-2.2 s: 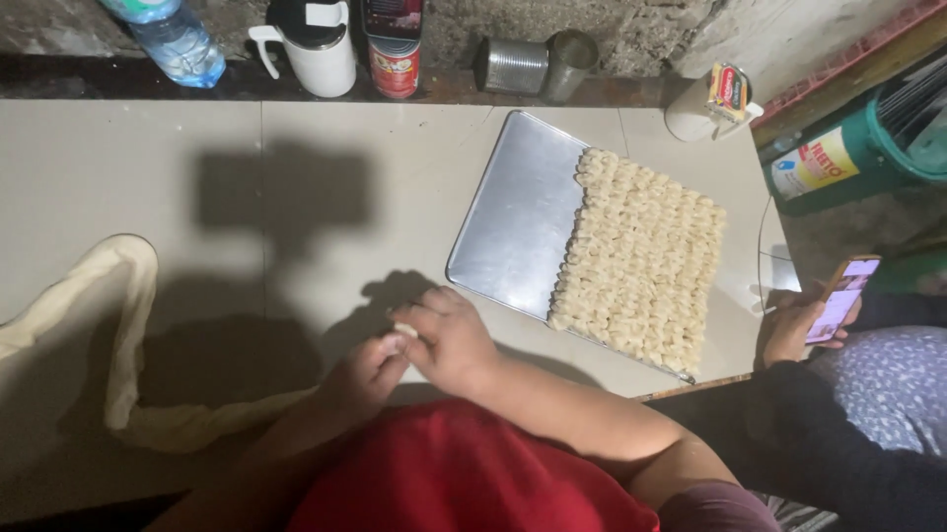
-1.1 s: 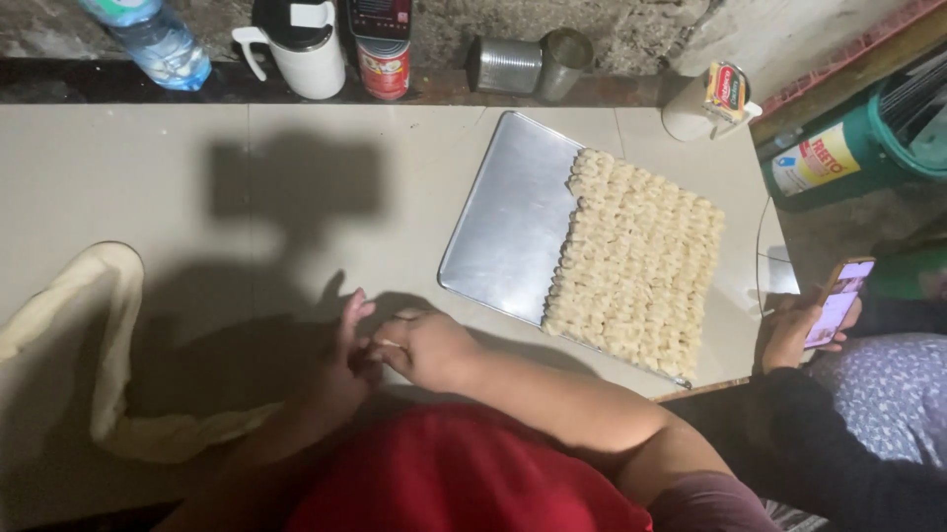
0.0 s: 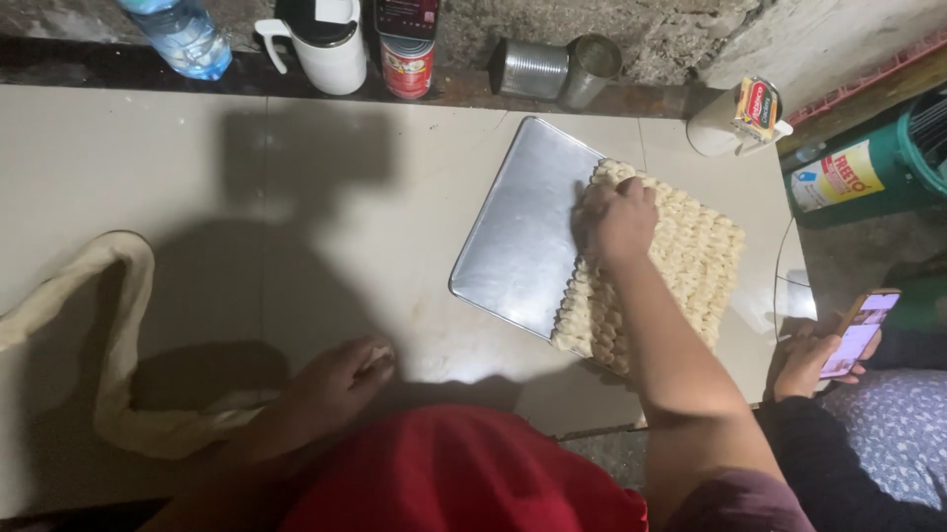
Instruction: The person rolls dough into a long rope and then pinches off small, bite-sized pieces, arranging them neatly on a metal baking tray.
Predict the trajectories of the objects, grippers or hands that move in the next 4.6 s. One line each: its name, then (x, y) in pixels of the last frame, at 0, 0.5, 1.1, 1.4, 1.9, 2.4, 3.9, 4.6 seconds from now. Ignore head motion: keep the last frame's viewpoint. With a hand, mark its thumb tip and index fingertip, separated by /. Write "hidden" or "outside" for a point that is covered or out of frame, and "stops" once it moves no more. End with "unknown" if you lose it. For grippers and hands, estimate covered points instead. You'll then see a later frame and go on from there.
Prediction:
small dough piece: hidden (401, 329) (544, 242) hidden hidden hidden hidden hidden
left hand: (389, 368)/(388, 349) (372, 368)/(368, 341) (363, 368)/(370, 356) (377, 355)/(385, 351) (365, 386)/(365, 323) (416, 391)/(420, 377) (419, 397)/(419, 382) (371, 380)/(372, 320)
right hand: (598, 209)/(598, 207) (392, 343)/(380, 324) (527, 255)/(533, 228) (595, 217)/(600, 207) (357, 383)/(355, 372) (400, 302)/(414, 313) (434, 272)/(450, 265) (396, 335)/(399, 318)

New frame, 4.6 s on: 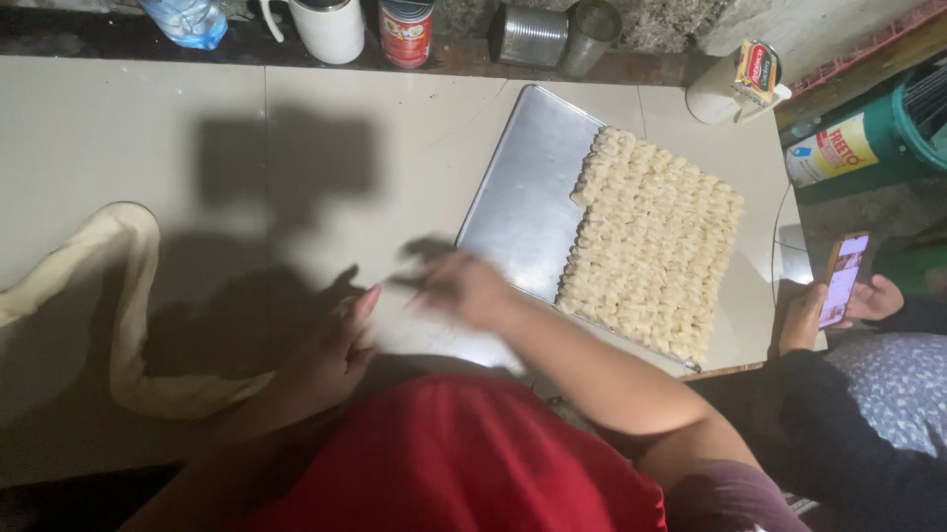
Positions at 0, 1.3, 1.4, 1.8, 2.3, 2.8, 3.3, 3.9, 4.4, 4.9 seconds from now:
long dough rope: (139, 220) (135, 222) (137, 236) (137, 236) (137, 236) (115, 230) (99, 234) (135, 220) (88, 257) (160, 233)
left hand: (377, 348)/(377, 286) (382, 390)/(378, 369) (381, 397)/(347, 345) (356, 480)/(302, 443) outside/(278, 508) outside outside outside outside (194, 323)/(168, 262)
right hand: (401, 299)/(403, 283) (573, 200)/(578, 198) (556, 220)/(560, 200) (386, 401)/(391, 378) (316, 393)/(313, 370) (309, 341)/(312, 336) (269, 398)/(280, 354) (176, 394)/(158, 343) (361, 287)/(369, 272) (380, 305)/(407, 295)

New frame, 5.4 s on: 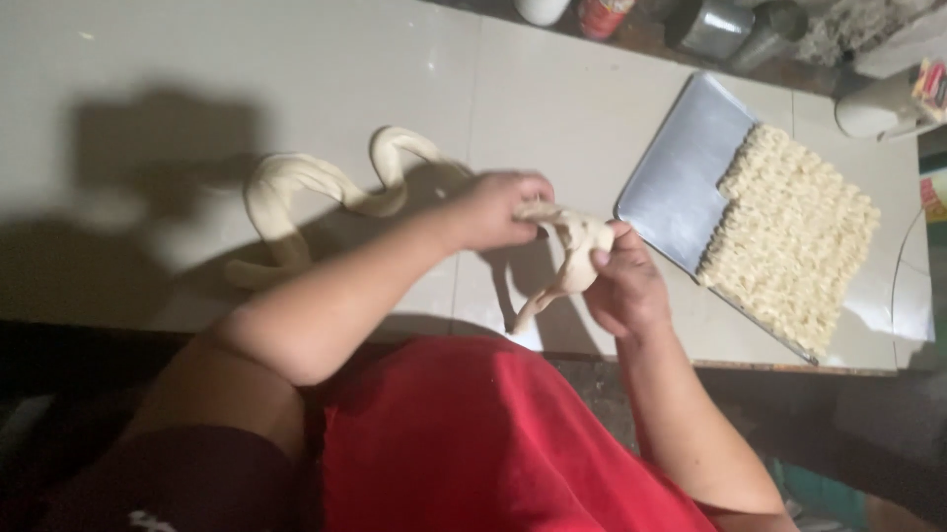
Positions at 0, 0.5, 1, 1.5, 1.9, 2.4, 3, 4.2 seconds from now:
long dough rope: (388, 140) (396, 144) (410, 146) (410, 140) (409, 142) (425, 142) (450, 150) (454, 131)
small dough piece: hidden hidden hidden hidden hidden hidden (685, 284) (720, 187)
left hand: (535, 239)/(553, 203) (570, 307)/(567, 281) (608, 256)/(604, 232) (540, 336)/(541, 276) (573, 299)/(579, 250) (632, 243)/(618, 193) (656, 315)/(632, 308) (635, 275)/(633, 271)
right hand: (589, 251)/(599, 229) (595, 300)/(612, 257) (557, 304)/(563, 256) (579, 319)/(596, 275) (599, 297)/(609, 253) (648, 308)/(674, 269) (676, 298)/(692, 266) (722, 192)/(725, 182)

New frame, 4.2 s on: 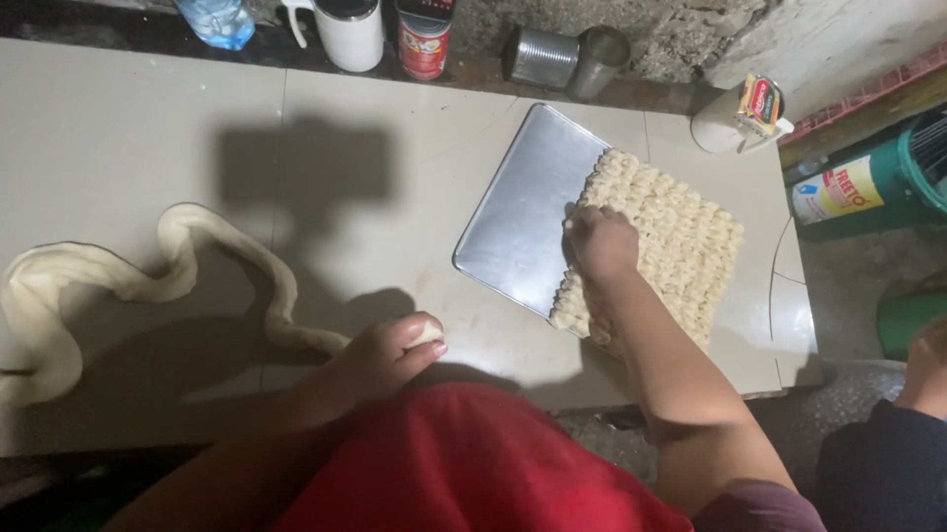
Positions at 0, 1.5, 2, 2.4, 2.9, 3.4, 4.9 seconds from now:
small dough piece: hidden hidden hidden (464, 333) (517, 294) (564, 259) hidden
left hand: (442, 344)/(446, 337) (441, 345)/(448, 339) (449, 350)/(473, 293) (461, 353)/(459, 341) (472, 345)/(474, 343) (443, 335)/(450, 325) (464, 355)/(469, 340)
right hand: (571, 230)/(576, 219) (568, 260)/(569, 245) (471, 314)/(475, 284) (468, 325)/(466, 317) (457, 342)/(468, 324) (563, 275)/(556, 252) (554, 267)/(551, 244)

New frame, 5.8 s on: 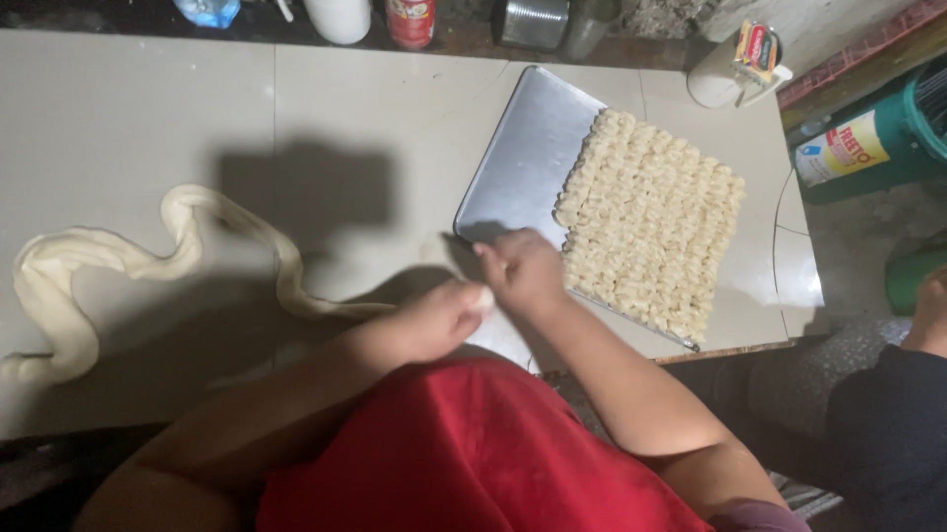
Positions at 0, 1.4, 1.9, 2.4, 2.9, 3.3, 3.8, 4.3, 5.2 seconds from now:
small dough piece: hidden hidden hidden (470, 272) (549, 246) hidden hidden hidden hidden
small dough piece: hidden hidden hidden hidden hidden hidden (450, 283) (549, 253) hidden
left hand: (483, 317)/(485, 306) (487, 327)/(496, 311) (447, 317)/(466, 287) (467, 297)/(461, 291) (455, 309)/(457, 302) (439, 317)/(461, 290) (463, 306)/(455, 321) (446, 327)/(457, 319) (471, 335)/(473, 340)
right hand: (478, 255)/(494, 262) (479, 244)/(504, 254) (547, 259)/(563, 221) (465, 268)/(464, 262) (557, 254)/(549, 238) (479, 276)/(495, 245) (437, 295)/(441, 272) (548, 263)/(552, 250) (442, 302)/(458, 307)

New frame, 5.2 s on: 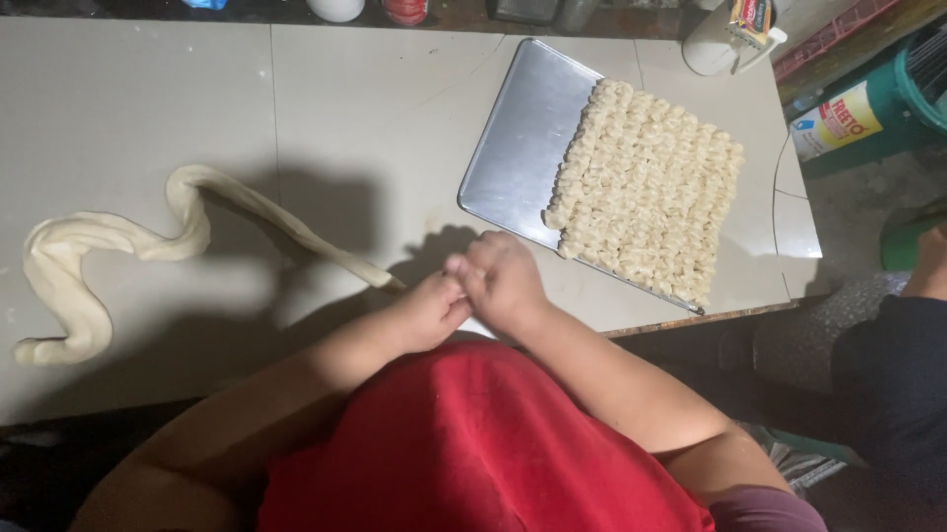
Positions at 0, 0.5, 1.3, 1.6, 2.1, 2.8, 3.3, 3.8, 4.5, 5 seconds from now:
long dough rope: (185, 180) (183, 178) (173, 178) (173, 181) (178, 182) (175, 182) (172, 177) (183, 143) (185, 154) (183, 167)
small dough piece: hidden hidden hidden hidden hidden hidden (436, 228) (578, 79) (582, 60) (582, 60)
left hand: (480, 300)/(482, 306) (445, 297)/(454, 286) (369, 323)/(370, 305) (369, 325)/(374, 306) (374, 328)/(377, 303) (397, 325)/(409, 302) (457, 264)/(448, 260) (403, 230)/(386, 249) (417, 254)/(411, 195) (448, 245)/(443, 235)
right hand: (451, 266)/(466, 272) (547, 244)/(543, 229) (474, 318)/(478, 282) (482, 304)/(493, 273) (562, 256)/(582, 240) (438, 307)/(453, 275) (431, 236)/(435, 222) (586, 92)/(586, 82) (415, 228)/(415, 204) (403, 217)/(412, 213)

